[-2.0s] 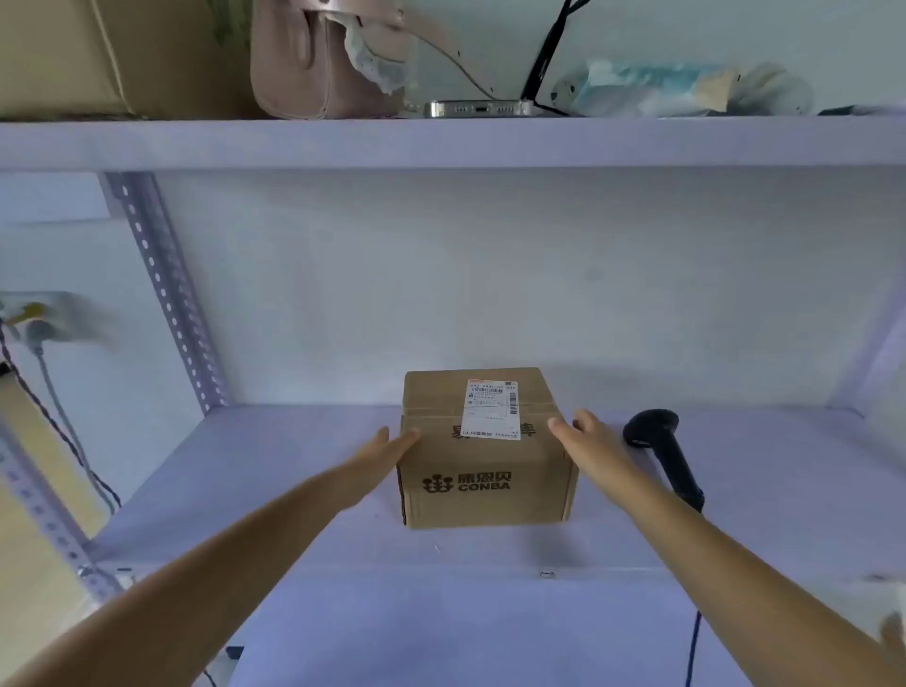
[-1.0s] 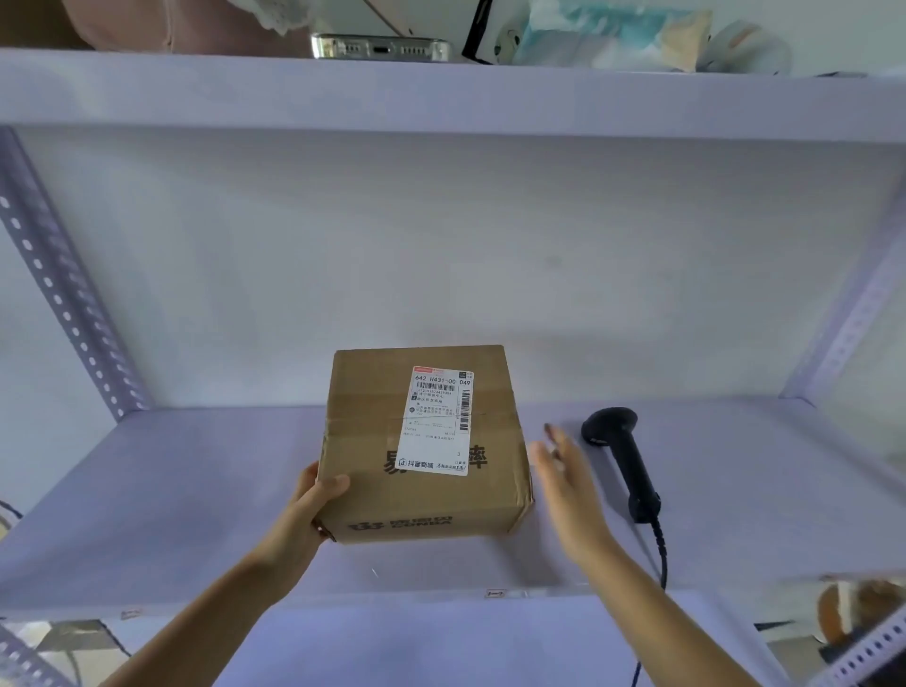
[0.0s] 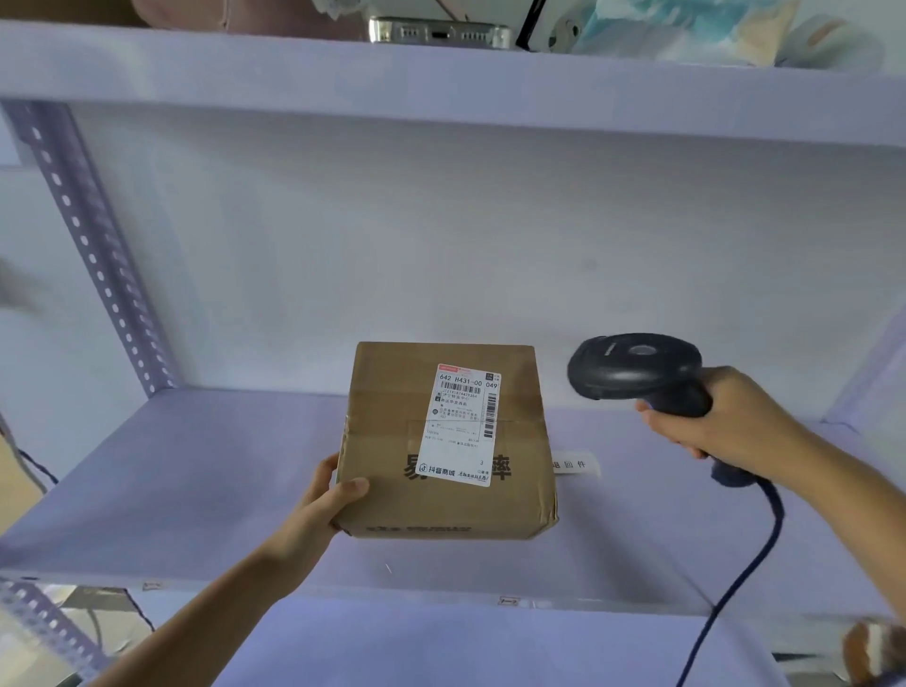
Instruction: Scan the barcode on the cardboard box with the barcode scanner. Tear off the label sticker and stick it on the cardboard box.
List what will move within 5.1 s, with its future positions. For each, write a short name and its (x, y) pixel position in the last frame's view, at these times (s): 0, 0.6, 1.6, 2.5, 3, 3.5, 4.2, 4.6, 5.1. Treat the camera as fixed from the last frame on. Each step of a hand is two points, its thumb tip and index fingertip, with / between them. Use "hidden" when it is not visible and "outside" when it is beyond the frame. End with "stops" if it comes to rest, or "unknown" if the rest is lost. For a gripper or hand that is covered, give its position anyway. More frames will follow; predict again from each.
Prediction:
black barcode scanner: (668, 392) (580, 417) (561, 409) (645, 462) (645, 468) (647, 470) (642, 464) stops
right hand: (644, 413)/(648, 415) (593, 441)/(602, 453) (575, 437)/(595, 446) (629, 459)/(634, 457) (627, 462)/(638, 467) (630, 464)/(642, 472) (570, 466)/(564, 449) (574, 465)/(568, 469) (591, 461)/(575, 464)

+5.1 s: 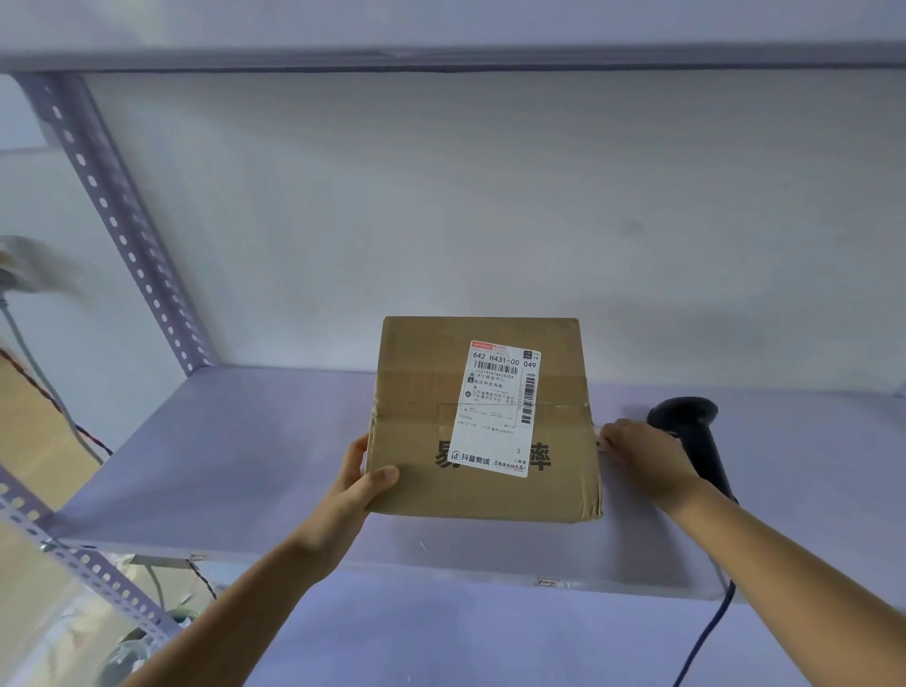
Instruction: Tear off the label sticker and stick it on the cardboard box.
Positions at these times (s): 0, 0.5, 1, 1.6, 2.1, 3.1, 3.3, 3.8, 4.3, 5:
brown cardboard box: (484, 418) (484, 418) (481, 417) (481, 448) stops
white label sticker with Chinese characters: (600, 441) (602, 430) (603, 420) (540, 378) (463, 416) (471, 441) (480, 442) (484, 444) (477, 438) (454, 429)
left hand: (398, 474)/(400, 434) (400, 472)/(400, 435) (399, 463)/(400, 430) (400, 458)/(415, 463) (445, 428)/(473, 448) (445, 455)/(472, 471) (446, 455)/(475, 470) (454, 458)/(476, 476) (460, 445)/(475, 461) (422, 461)/(426, 470)
right hand: (632, 440)/(615, 443) (633, 447)/(620, 453) (631, 421)/(632, 439) (565, 390)/(563, 385) (490, 415)/(481, 415) (500, 439)/(469, 426) (505, 440)/(477, 427) (506, 444)/(484, 429) (490, 453)/(474, 431) (487, 411)/(482, 432)

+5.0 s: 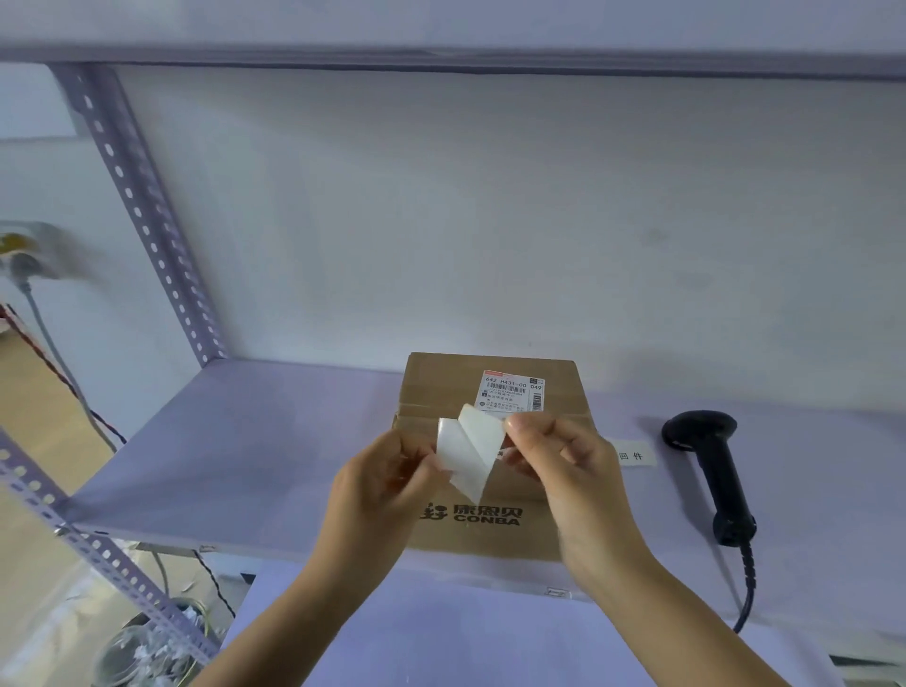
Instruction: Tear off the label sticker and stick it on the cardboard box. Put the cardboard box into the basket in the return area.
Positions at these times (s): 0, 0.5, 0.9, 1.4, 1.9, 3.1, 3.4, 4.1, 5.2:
white label sticker with Chinese characters: (481, 436) (527, 400) (526, 412) (526, 414) (502, 410) (503, 341) (494, 352) (492, 360) (488, 362)
translucent sticker backing paper: (453, 450) (355, 436) (337, 470) (346, 478) stops
left hand: (440, 465)/(442, 474) (332, 446)/(337, 460) (322, 474)/(322, 487) (299, 463)/(296, 479) (467, 391)/(492, 418) (476, 342)/(470, 348) (470, 351)/(466, 355) (471, 358)/(448, 340) (447, 479)/(428, 394)
right hand: (506, 417)/(501, 438) (569, 386)/(561, 400) (572, 401)/(561, 408) (572, 404)/(561, 412) (529, 395)/(517, 407) (531, 339)/(534, 363) (519, 347)/(524, 363) (524, 358)/(531, 374) (529, 501)/(587, 412)

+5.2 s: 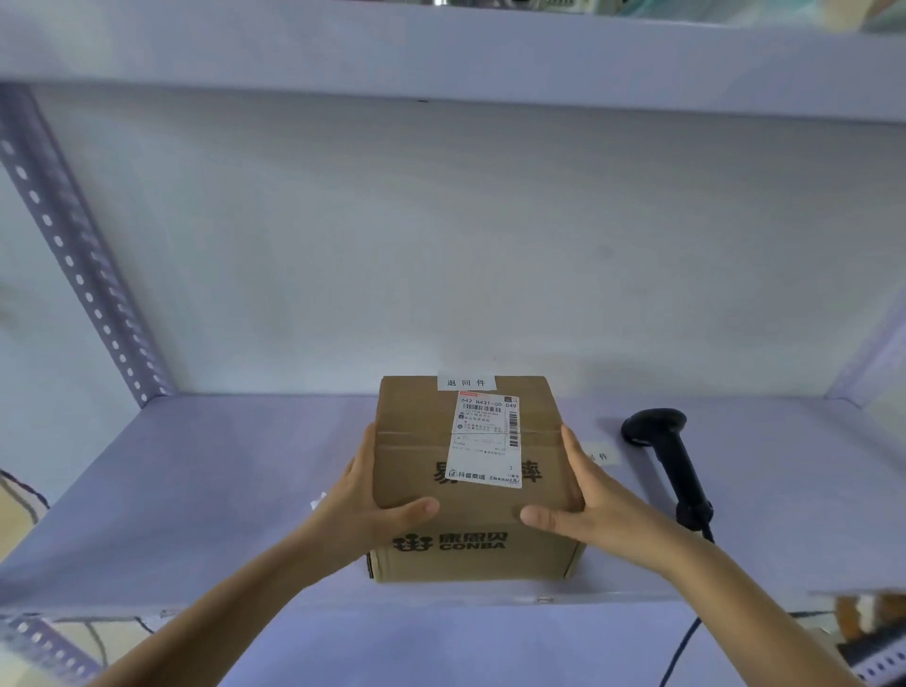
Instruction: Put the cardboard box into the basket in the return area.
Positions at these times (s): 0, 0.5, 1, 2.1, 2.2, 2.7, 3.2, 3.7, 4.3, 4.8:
brown cardboard box: (471, 475) (496, 456) (729, 529) outside hidden hidden outside outside outside outside
white label sticker with Chinese characters: (466, 381) (499, 361) (779, 410) hidden hidden hidden outside outside outside outside
left hand: (437, 502)/(409, 418) (454, 547)/(430, 398) (644, 649)/(598, 422) outside unknown
right hand: (519, 515)/(559, 420) (530, 546)/(589, 410) outside unknown

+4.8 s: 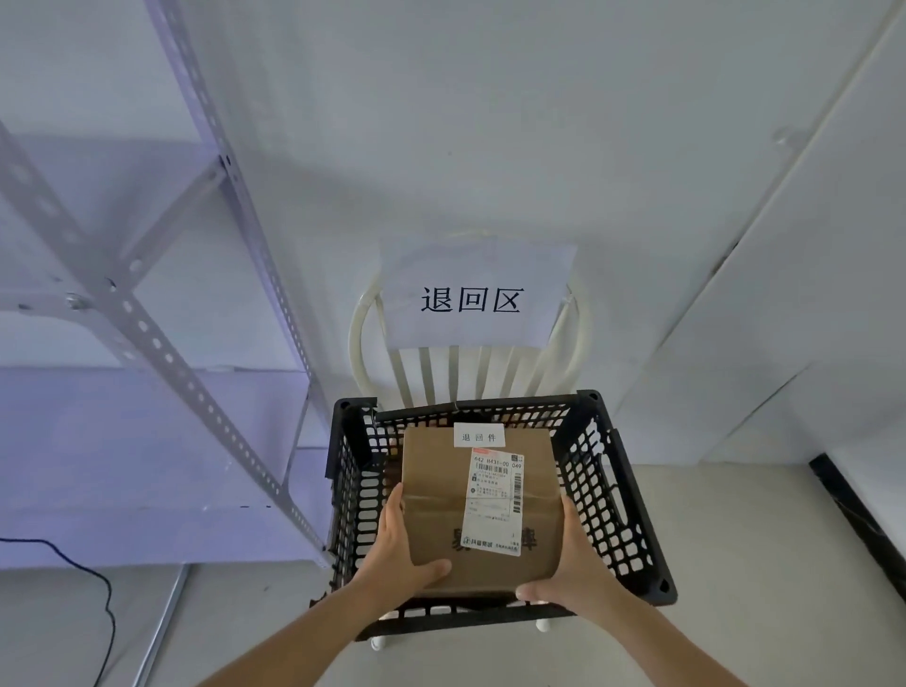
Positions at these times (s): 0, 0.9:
left hand: (454, 563)/(400, 479) (449, 544)/(404, 481)
right hand: (514, 600)/(549, 489) (497, 569)/(535, 477)

